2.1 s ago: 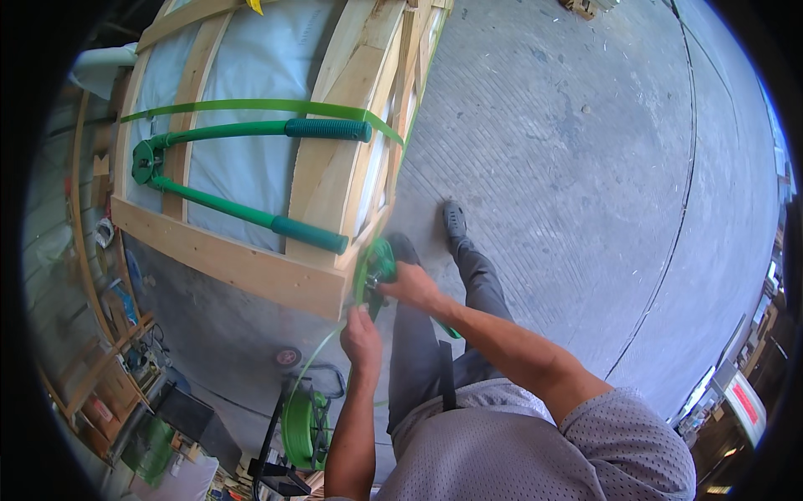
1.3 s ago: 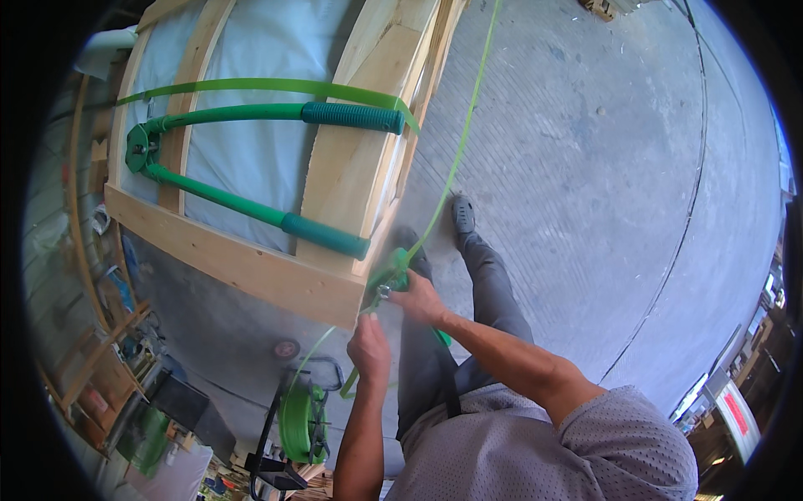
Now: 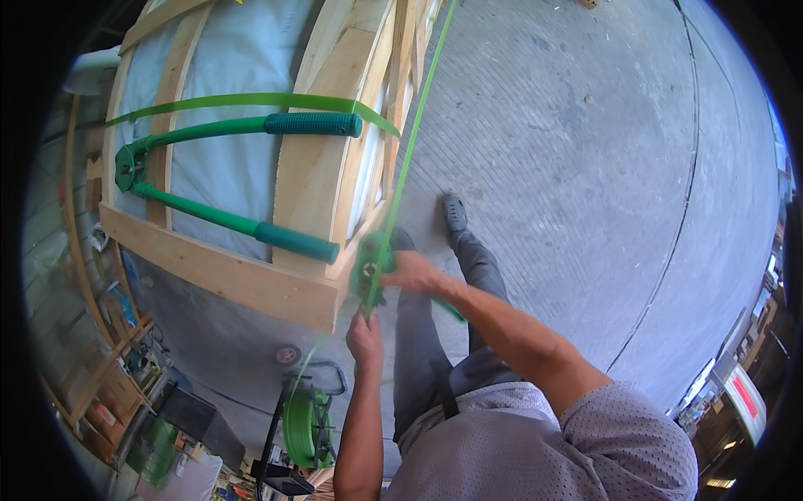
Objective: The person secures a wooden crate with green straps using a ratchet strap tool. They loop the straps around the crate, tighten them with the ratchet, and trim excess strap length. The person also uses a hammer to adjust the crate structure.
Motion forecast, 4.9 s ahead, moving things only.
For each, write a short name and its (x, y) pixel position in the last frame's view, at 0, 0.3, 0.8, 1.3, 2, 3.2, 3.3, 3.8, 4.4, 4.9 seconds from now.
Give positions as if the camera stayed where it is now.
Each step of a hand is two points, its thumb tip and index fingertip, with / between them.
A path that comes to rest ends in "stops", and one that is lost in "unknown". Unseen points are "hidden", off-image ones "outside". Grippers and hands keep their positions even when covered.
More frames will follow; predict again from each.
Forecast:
green ratchet strap tensioner: (371, 266) (374, 264) (374, 263) (370, 262) (378, 261) (385, 231) (388, 234) (380, 245) (381, 242) (378, 235)
long green plastic strap: (370, 303) (368, 303) (360, 313) (350, 300) (378, 301) (368, 286) (373, 297) (366, 290) (358, 262) (358, 262)
left hand: (372, 312)/(366, 305) (369, 315)/(359, 306) (367, 329)/(360, 315) (353, 313)/(353, 313) (385, 311)/(384, 313) (385, 318)/(385, 323) (386, 316)/(379, 321) (374, 293)/(369, 295) (390, 282)/(385, 286) (389, 278)/(384, 284)
right hand: (377, 280)/(382, 268) (378, 282)/(386, 266) (381, 279)/(395, 264) (382, 278)/(395, 260) (383, 282)/(397, 274) (380, 272)/(385, 255) (377, 271)/(385, 255) (375, 269)/(384, 256) (428, 240)/(429, 236) (427, 242)/(430, 241)

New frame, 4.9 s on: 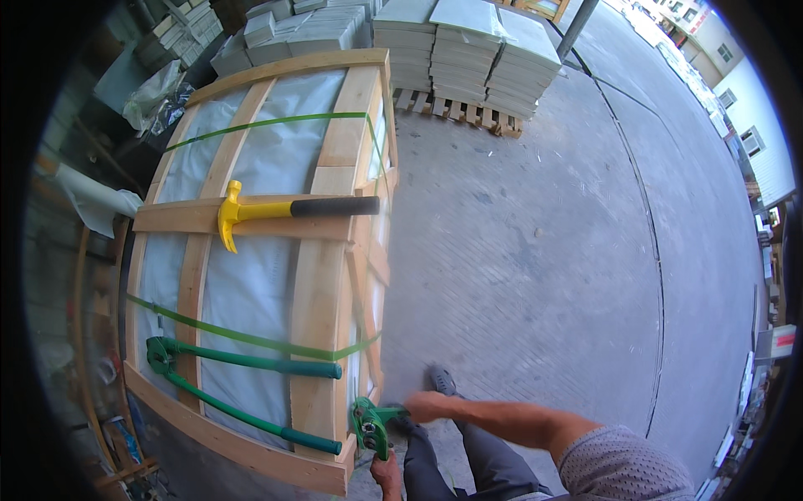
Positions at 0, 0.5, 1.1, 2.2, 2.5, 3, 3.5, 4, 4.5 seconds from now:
green ratchet strap tensioner: (370, 423) (372, 421) (391, 407) (380, 454) stops
long green plastic strap: (360, 438) (360, 438) (360, 438) outside outside outside outside outside outside
left hand: (390, 448)/(387, 453) (389, 448)/(383, 454) (404, 455)/(384, 453) outside outside outside outside outside outside
right hand: (415, 418)/(418, 416) (419, 423)/(424, 422) (460, 422)/(469, 418) (422, 463)/(430, 458) (406, 484)/(413, 475) outside (313, 478)/(319, 479) (424, 479)/(428, 475) (333, 475)/(340, 471)

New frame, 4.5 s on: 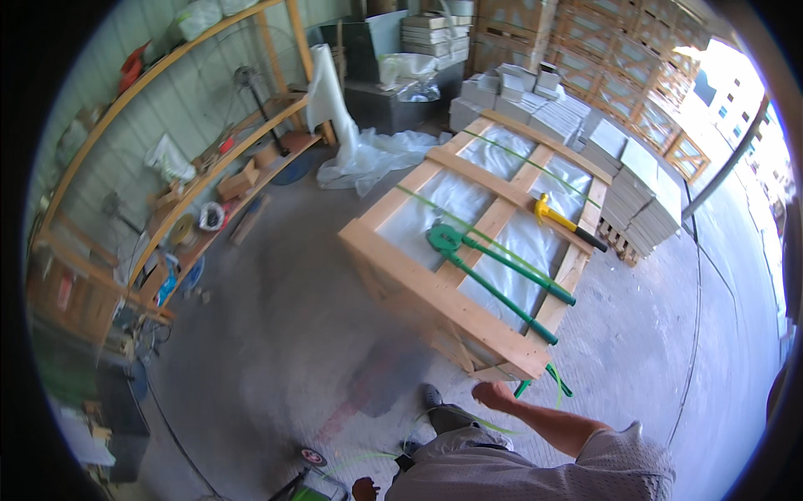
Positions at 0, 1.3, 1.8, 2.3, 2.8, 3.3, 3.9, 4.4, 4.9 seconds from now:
yellow claw hammer with black grip: (568, 225) (545, 214) (423, 268) (275, 288) (264, 279) (237, 340) (263, 300) (288, 259) (317, 274)
left hand: (374, 483)/(371, 483) (356, 487)/(361, 492) (325, 350)/(327, 348) (277, 292)/(290, 281) (264, 291)/(269, 294) (246, 349)/(243, 353) (267, 309)/(270, 320) (265, 274)/(274, 279) (294, 291)/(303, 294)
right hand: (479, 393)/(481, 395) (546, 213)/(548, 223) (437, 250)/(442, 268) (298, 282)/(302, 297) (344, 258)/(348, 266) (385, 241)/(396, 241) (381, 240)/(391, 240) (375, 237)/(388, 233) (341, 289)/(356, 288)

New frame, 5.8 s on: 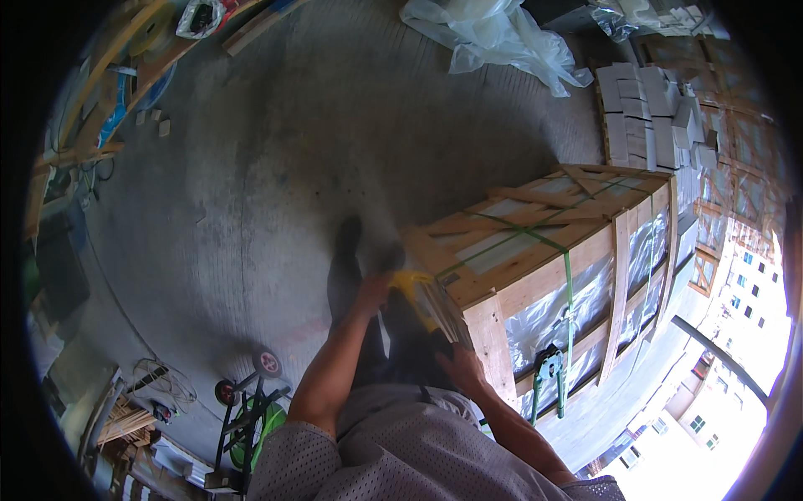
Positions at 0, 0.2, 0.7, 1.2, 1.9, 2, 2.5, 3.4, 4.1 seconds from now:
yellow claw hammer with black grip: (429, 318) (429, 318) (435, 319) (422, 318) (391, 259) (393, 237) (500, 207) (621, 141) (656, 148)
left hand: (393, 278)/(390, 286) (389, 276)/(391, 285) (392, 279)/(392, 289) (384, 274)/(383, 284) (357, 214)/(342, 221) (346, 168)/(339, 188) (425, 100)/(411, 112) (510, 29)/(504, 33) (658, 124)/(654, 124)
right hand: (439, 356)/(452, 353) (442, 358)/(456, 354) (452, 360)/(465, 366) (440, 368)/(450, 364) (398, 295)/(409, 293) (395, 273)/(402, 274) (485, 227)/(473, 249) (621, 142)/(613, 155) (655, 151)/(651, 158)

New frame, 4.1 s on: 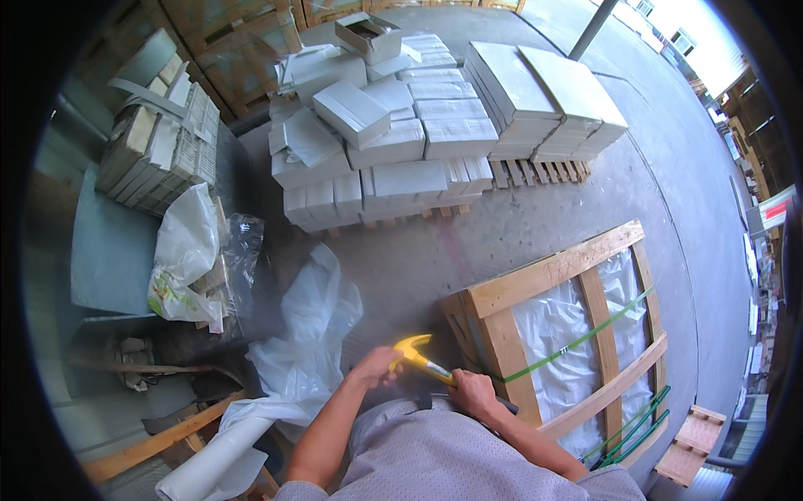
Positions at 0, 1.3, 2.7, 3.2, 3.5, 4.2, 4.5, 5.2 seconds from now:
yellow claw hammer with black grip: (442, 373) (444, 324) (429, 315) (434, 344) (429, 409) (373, 484) (361, 475) hidden
left hand: (401, 353)/(404, 359) (439, 278)/(439, 283) (415, 274)/(408, 279) (410, 289)/(401, 293) (405, 290)/(396, 294) (478, 407)/(472, 400) (505, 464)/(499, 458) outside/(569, 495)
right hand: (448, 387)/(457, 382) (443, 350)/(447, 364) (439, 344)/(444, 355) (430, 383)/(432, 393) (407, 423)/(401, 430) (363, 473)/(357, 476) (355, 475)/(350, 477) outside

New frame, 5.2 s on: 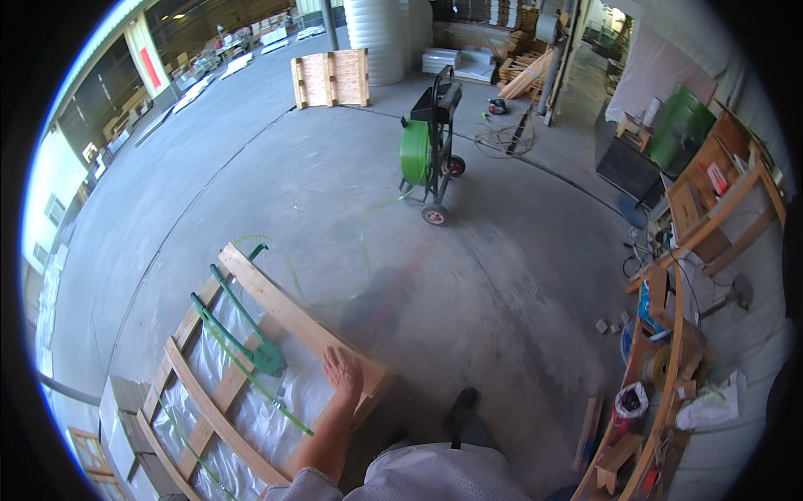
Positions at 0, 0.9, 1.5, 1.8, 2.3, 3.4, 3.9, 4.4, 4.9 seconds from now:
yellow claw hammer with black grip: hidden (524, 338) (484, 270) (462, 234) (403, 211) (278, 195) (232, 219) (181, 296) (200, 375)
left hand: (354, 359)/(337, 348) (354, 362)/(338, 355) (326, 294)/(317, 295) (297, 265)/(290, 270) (235, 259)/(227, 266) (242, 263)/(234, 270) (244, 268)/(248, 279) (241, 262)/(240, 270) (241, 238)/(248, 238)
right hand: (501, 476)/(503, 480) (529, 341)/(535, 342) (490, 267)/(488, 274) (462, 231)/(466, 229) (387, 205)/(390, 204) (267, 202)/(270, 200) (236, 211)/(239, 207) (178, 261)/(180, 260) (179, 333)/(179, 333)

